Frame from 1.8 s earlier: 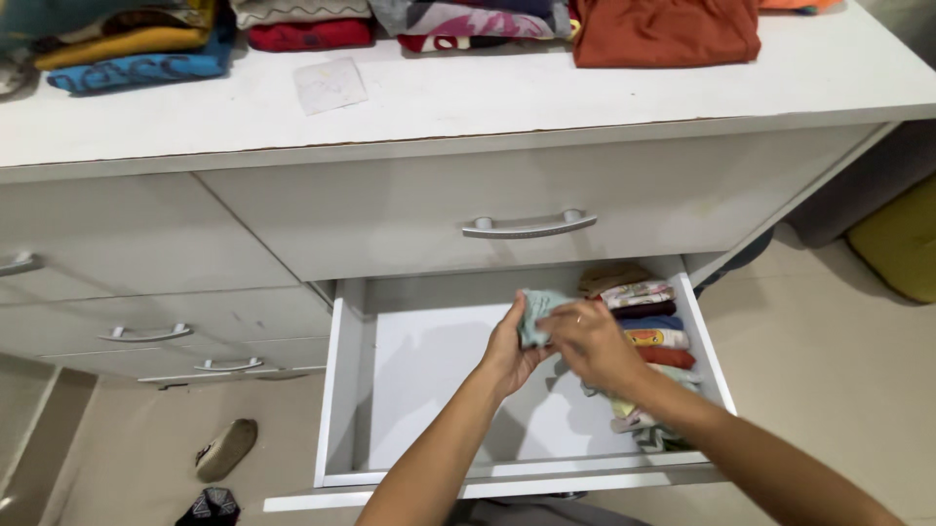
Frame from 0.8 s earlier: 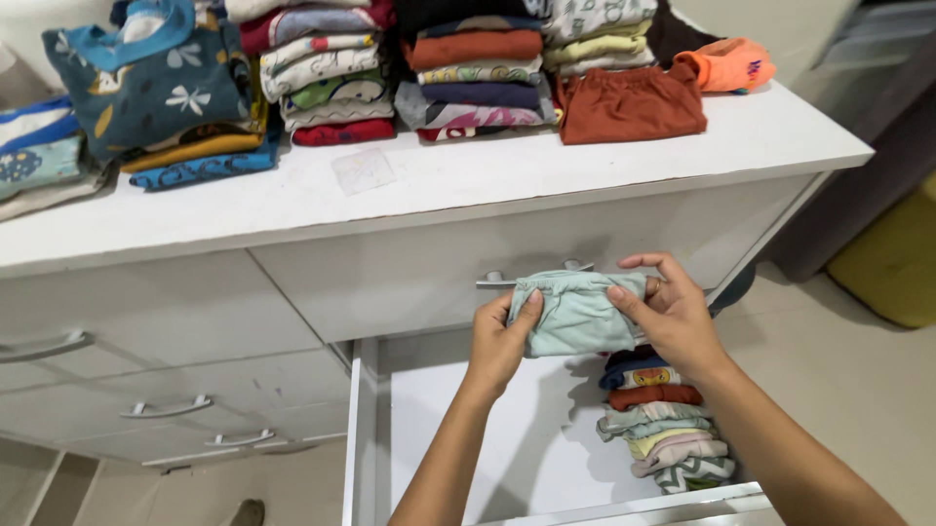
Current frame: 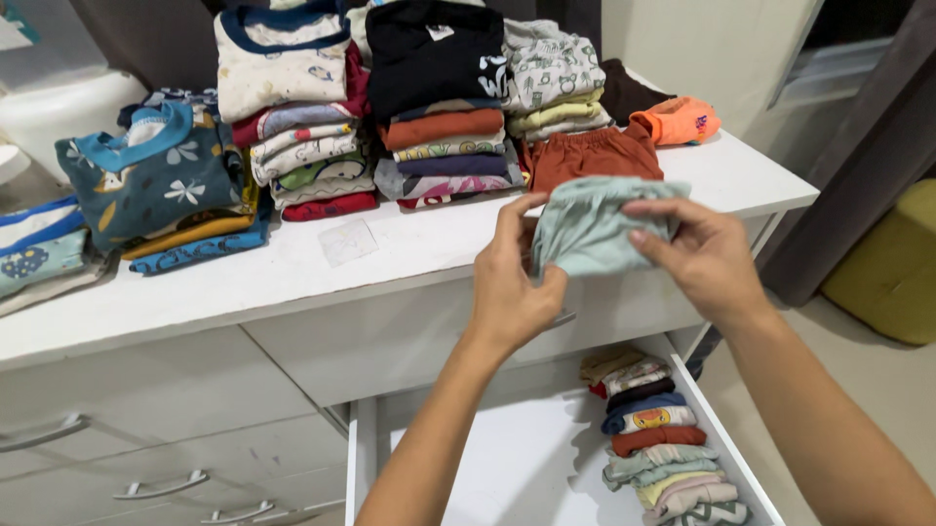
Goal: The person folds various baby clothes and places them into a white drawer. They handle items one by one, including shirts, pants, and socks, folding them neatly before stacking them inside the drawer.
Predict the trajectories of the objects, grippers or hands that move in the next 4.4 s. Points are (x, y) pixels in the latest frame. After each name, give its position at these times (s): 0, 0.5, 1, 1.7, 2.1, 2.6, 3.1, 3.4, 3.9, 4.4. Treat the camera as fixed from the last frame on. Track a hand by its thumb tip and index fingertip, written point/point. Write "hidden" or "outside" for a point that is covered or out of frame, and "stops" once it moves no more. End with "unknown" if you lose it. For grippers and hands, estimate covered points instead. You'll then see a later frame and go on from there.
mint green baby shorts: (603, 226) (586, 61) (550, 43) (561, 49) stops
tan baby shorts: (611, 362) (611, 362) (611, 362) (611, 362) (611, 362) (611, 362) (598, 367) (578, 368) (532, 411) (541, 443)
left hand: (550, 264)/(540, 197) (563, 213)/(546, 141) (567, 213)/(543, 148) (564, 211)/(539, 159) (578, 353)/(584, 337) (571, 479)/(574, 451) (551, 474)/(550, 450) (555, 459)/(545, 419) (543, 403)/(552, 399) (548, 399)/(557, 408)
right hand: (632, 239)/(626, 209) (624, 79)/(616, 42) (600, 61)/(566, 30) (672, 130)/(665, 111) (666, 336)/(654, 332) (617, 383)/(611, 367) (608, 378)/(620, 373) (605, 380)/(597, 366) (581, 380)/(573, 384) (560, 404)/(559, 401)

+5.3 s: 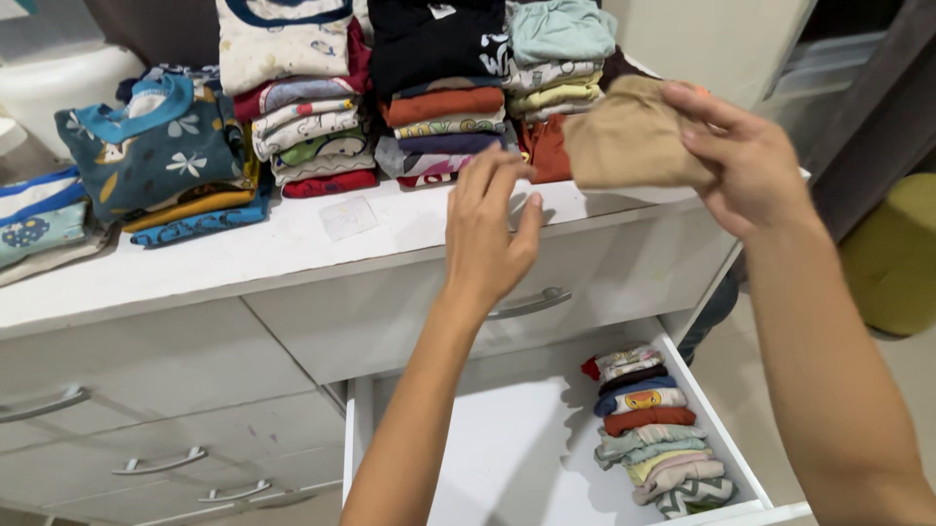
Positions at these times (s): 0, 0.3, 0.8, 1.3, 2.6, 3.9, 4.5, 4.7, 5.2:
tan baby shorts: (636, 139) (573, 129) (567, 141) (567, 162) stops
white and red baby shorts: (619, 359) (619, 359) (619, 359) (619, 359) (608, 352) (526, 384) (559, 362) (573, 340) (612, 215)
left hand: (533, 198)/(529, 175) (556, 183)/(532, 134) (561, 197)/(529, 163) (532, 260)/(542, 251) (551, 456)/(548, 438) (515, 378)/(523, 369) (546, 348)/(534, 326) (557, 317)/(547, 315) (550, 191)/(524, 137)
right hand: (685, 134)/(670, 95) (599, 128)/(580, 102) (602, 134)/(592, 105) (663, 225)/(664, 231) (620, 356)/(614, 344) (553, 390)/(557, 375) (580, 345)/(575, 338) (601, 311)/(594, 306) (650, 165)/(652, 165)

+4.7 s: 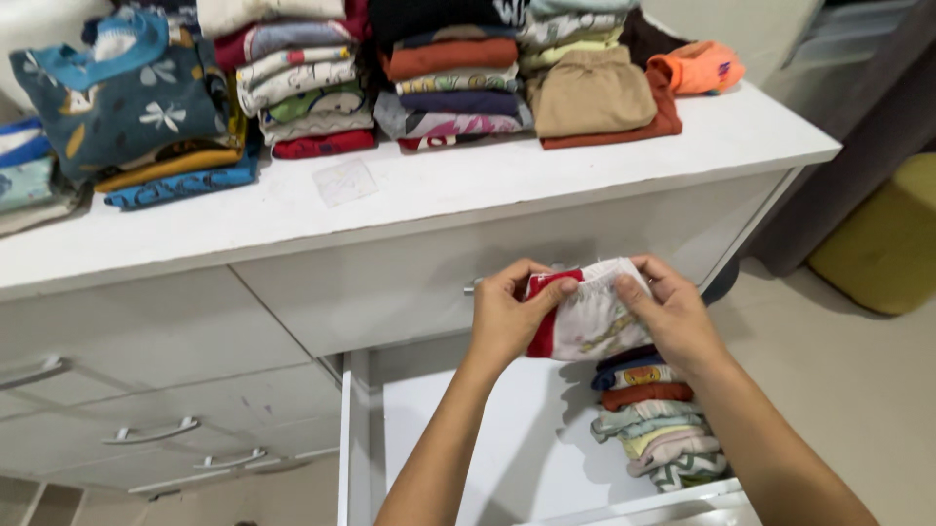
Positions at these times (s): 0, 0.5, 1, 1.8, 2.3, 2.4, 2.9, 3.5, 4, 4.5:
white and red baby shorts: (588, 310) (654, 173) (618, 52) (597, 63) (600, 91) stops
white baby garment with dark print: (635, 335) (635, 335) (635, 335) (635, 335) (635, 335) (635, 335) (635, 335) (615, 337) (565, 330) (532, 357)
left hand: (574, 284)/(561, 281) (582, 143)/(557, 75) (572, 119)/(582, 31) (609, 142)/(558, 46) (606, 133)/(605, 79) (590, 193)/(596, 168) (568, 407)/(563, 386) (544, 424)/(533, 409) (540, 356)/(551, 373) (528, 350)/(517, 338)
right hand: (619, 279)/(609, 274) (697, 117)/(698, 118) (631, 14)/(632, 30) (629, 60)/(611, 23) (698, 67)/(689, 47) (705, 144)/(698, 128) (638, 339)/(627, 331) (618, 348)/(621, 338) (589, 337)/(585, 328) (568, 362)/(550, 353)

